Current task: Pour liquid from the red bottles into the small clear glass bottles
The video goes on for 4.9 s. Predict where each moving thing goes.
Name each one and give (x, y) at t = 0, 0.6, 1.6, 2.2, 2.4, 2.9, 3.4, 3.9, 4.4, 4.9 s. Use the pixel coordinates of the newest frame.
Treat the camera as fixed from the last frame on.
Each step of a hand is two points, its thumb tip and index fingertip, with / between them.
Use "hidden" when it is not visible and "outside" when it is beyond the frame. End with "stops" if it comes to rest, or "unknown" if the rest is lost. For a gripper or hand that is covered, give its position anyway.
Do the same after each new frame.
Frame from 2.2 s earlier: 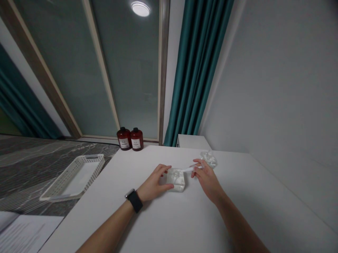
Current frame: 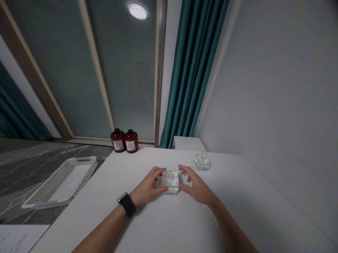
red bottle with white label: (132, 142) (132, 142) (132, 142) (133, 145) (134, 146) (133, 156) (136, 160) (144, 172) (144, 177) (141, 172)
small black bottle cap: (130, 131) (130, 131) (130, 131) (131, 134) (132, 135) (132, 143) (138, 150) (145, 160) (144, 166) (149, 168)
left hand: (166, 188)/(168, 170) (163, 182)/(166, 168) (131, 133)/(129, 130) (135, 136)/(132, 135) (137, 137)/(132, 137) (136, 146)/(132, 143) (142, 153)/(139, 151) (148, 175)/(145, 156) (149, 182)/(146, 164) (147, 181)/(141, 162)
right hand: (180, 185)/(178, 167) (173, 190)/(171, 170) (174, 188)/(173, 170) (174, 189)/(173, 171) (174, 188)/(173, 171) (174, 188)/(173, 171) (174, 188)/(172, 170) (174, 188)/(172, 170) (175, 181)/(173, 169) (151, 173)/(148, 167)

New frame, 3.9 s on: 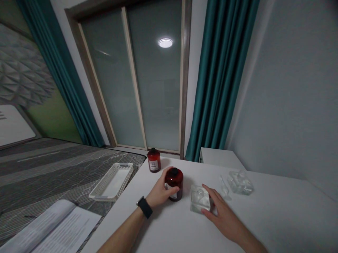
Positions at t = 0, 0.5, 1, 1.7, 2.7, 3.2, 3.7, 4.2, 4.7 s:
small black bottle cap: (175, 171) (174, 178) (179, 181) (179, 182) (181, 183) (178, 181) (179, 183) stops
left hand: (178, 187)/(174, 167) (179, 195)/(175, 175) (177, 193)/(171, 173) (177, 194)/(171, 174) (176, 195)/(172, 174) stops
right hand: (205, 207)/(202, 186) (206, 200)/(203, 185) (181, 186)/(178, 179) (180, 185)/(179, 184) (180, 187)/(180, 182) (182, 186)/(173, 179) (181, 189)/(178, 183) (182, 191)/(175, 182) (182, 188)/(176, 181)

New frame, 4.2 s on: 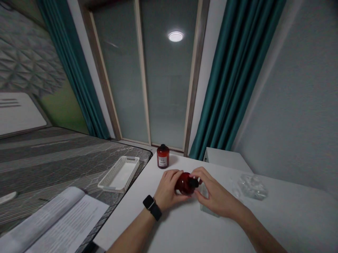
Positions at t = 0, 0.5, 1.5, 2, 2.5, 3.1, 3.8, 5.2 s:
clear square glass bottle: (207, 206) (207, 206) (207, 206) (207, 206) (207, 206) (207, 206) (207, 206) (211, 197)
small black bottle cap: (194, 183) (196, 183) (192, 178) (202, 178) (240, 195) (253, 205) (256, 208) (256, 208)
left hand: (190, 196)/(185, 172) (189, 195)/(185, 172) (188, 193)/(183, 170) (189, 193)/(182, 170) (189, 194)/(186, 173) (188, 186)/(183, 170) (186, 187)/(182, 169) (192, 192)/(185, 172)
right hand: (196, 190)/(189, 180) (196, 187)/(190, 180) (199, 185)/(188, 184) (202, 181)/(198, 177) (241, 199)/(243, 201) (255, 208)/(250, 195) (247, 200)/(240, 196) (208, 209)/(212, 186)

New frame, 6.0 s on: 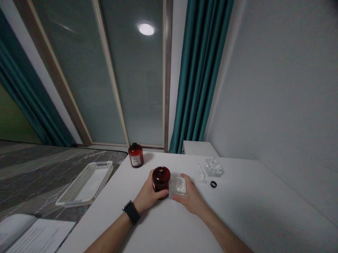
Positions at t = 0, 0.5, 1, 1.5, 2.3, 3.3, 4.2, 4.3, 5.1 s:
clear square glass bottle: (177, 186) (179, 187) (185, 187) (187, 185) (182, 190) (183, 191) (182, 188) (182, 187) (183, 182)
left hand: (168, 190)/(163, 171) (167, 190)/(163, 169) (165, 195)/(164, 172) (168, 197)/(165, 171) (163, 198)/(165, 173) (162, 198)/(163, 175) (162, 199)/(162, 175) (162, 199)/(162, 174) (164, 198)/(162, 173)
right hand: (174, 197)/(180, 175) (173, 197)/(180, 178) (179, 194)/(191, 169) (178, 192)/(194, 168) (177, 198)/(188, 169) (178, 200)/(186, 181) (178, 196)/(184, 177) (177, 195)/(183, 177) (179, 192)/(182, 171)

